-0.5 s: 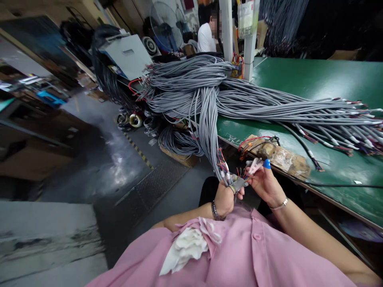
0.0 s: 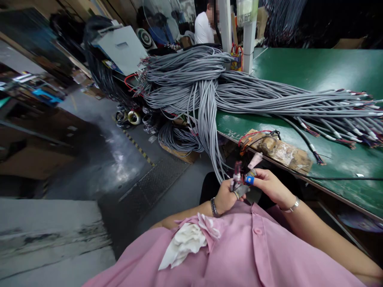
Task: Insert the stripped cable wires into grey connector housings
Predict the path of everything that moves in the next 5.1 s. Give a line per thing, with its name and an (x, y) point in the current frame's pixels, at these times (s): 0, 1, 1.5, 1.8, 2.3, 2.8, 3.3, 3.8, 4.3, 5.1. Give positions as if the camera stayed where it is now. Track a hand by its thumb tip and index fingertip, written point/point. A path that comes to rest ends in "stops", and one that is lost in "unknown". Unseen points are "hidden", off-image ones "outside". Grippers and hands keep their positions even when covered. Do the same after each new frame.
bunch of grey cables with stripped coloured wires: (236, 176) (223, 171) (234, 176) (224, 170) (222, 170) (220, 170) (228, 163) (229, 165) (227, 167) (224, 171)
left hand: (250, 190)/(246, 193) (240, 175)/(241, 183) (249, 184)/(247, 190) (240, 175)/(242, 184) (239, 173)/(239, 181) (238, 174)/(238, 181) (247, 172)/(247, 179) (247, 175)/(246, 182) (246, 174)/(246, 181) (243, 175)/(243, 183)
right hand: (246, 181)/(248, 184) (247, 180)/(250, 183) (245, 178)/(247, 181) (247, 175)/(250, 179) (246, 178)/(249, 181) (263, 169)/(256, 174) (263, 156)/(253, 163) (266, 155)/(255, 162) stops

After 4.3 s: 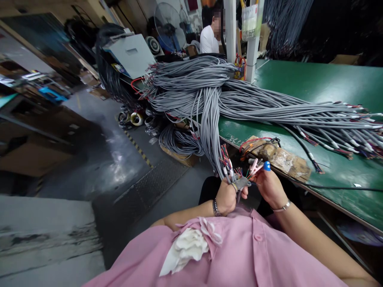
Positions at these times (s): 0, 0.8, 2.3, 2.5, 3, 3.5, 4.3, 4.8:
right hand: (267, 163)/(255, 167) (266, 161)/(255, 166) (264, 163)/(255, 165) (266, 164)/(253, 168) (262, 161)/(254, 162) (256, 177)/(250, 183) (252, 184)/(251, 185) (250, 180)/(254, 183)

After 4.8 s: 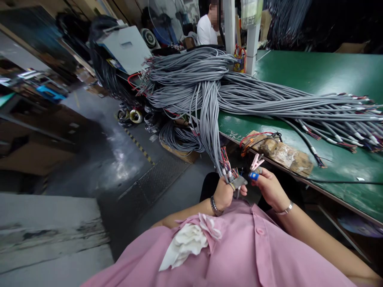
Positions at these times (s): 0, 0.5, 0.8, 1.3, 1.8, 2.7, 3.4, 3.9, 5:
bunch of grey cables with stripped coloured wires: (227, 171) (232, 172) (230, 172) (227, 167) (230, 168) (231, 163) (234, 171) (244, 195) (230, 186)
left hand: (243, 178)/(245, 185) (248, 179)/(249, 185) (244, 178)/(248, 187) (245, 174)/(247, 180) (246, 173)/(248, 179) (247, 173)/(247, 180) (248, 180)/(247, 186) (256, 205)/(254, 200) (244, 203)/(245, 195)
right hand: (251, 176)/(255, 179) (249, 176)/(249, 179) (248, 177)/(252, 180) (264, 161)/(256, 167) (264, 157)/(254, 159) (265, 158)/(253, 162) (273, 160)/(262, 166) (257, 196)/(254, 184) (237, 190)/(233, 181)

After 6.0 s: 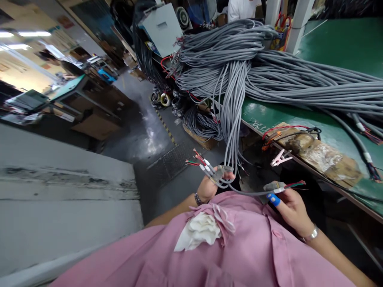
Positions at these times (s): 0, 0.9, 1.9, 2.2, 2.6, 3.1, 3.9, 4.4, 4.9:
bunch of grey cables with stripped coloured wires: (211, 171) (233, 173) (226, 167) (244, 168) (250, 176) (251, 174) (243, 167) (248, 171) (242, 167)
left hand: (223, 171)/(230, 172) (239, 176)/(254, 181) (242, 170)/(249, 172) (260, 177)/(263, 184) (268, 188)/(263, 196) (265, 183)/(260, 187) (261, 179)/(258, 186) (266, 182)/(260, 192) (259, 175)/(260, 182)
right hand: (270, 198)/(267, 195) (257, 190)/(254, 178) (275, 184)/(267, 178) (271, 191)/(265, 189) (269, 183)/(269, 183) (264, 177)/(264, 180) (274, 175)/(267, 177) (267, 178)/(267, 181) (266, 175)/(267, 180)

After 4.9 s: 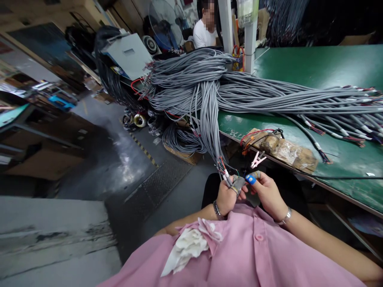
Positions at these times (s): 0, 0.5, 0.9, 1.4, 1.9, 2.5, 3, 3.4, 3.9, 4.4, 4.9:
bunch of grey cables with stripped coloured wires: (226, 175) (224, 173) (223, 170) (232, 164) (237, 165) (231, 166) (237, 162) (233, 165) (229, 166) (232, 167) (226, 169)
left hand: (242, 179)/(245, 186) (241, 176)/(243, 184) (240, 173)/(239, 180) (250, 175)/(247, 182) (253, 177)/(249, 184) (251, 176)/(247, 184) (254, 173)/(251, 180) (251, 176)/(247, 183) (249, 172)/(247, 180) (249, 171)/(247, 179) (245, 173)/(244, 179)
right hand: (248, 178)/(250, 182) (246, 181)/(251, 183) (253, 190)/(256, 191) (269, 153)/(255, 162) (269, 153)/(258, 161) (267, 156)/(255, 164) (268, 151)/(256, 160) (272, 153)/(255, 162) (264, 160)/(259, 165) (266, 154)/(257, 161) (263, 156)/(257, 160)

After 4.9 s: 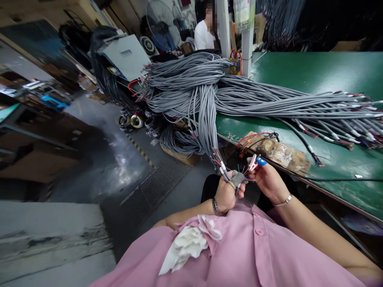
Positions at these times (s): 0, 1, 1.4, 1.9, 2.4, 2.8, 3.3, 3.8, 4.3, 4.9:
right hand: (259, 159)/(253, 163) (261, 158)/(253, 163) (264, 159)/(251, 165) (264, 158)/(252, 161) (259, 158)/(252, 161) (262, 158)/(249, 163) (271, 157)/(252, 163) (261, 160)/(254, 164) stops

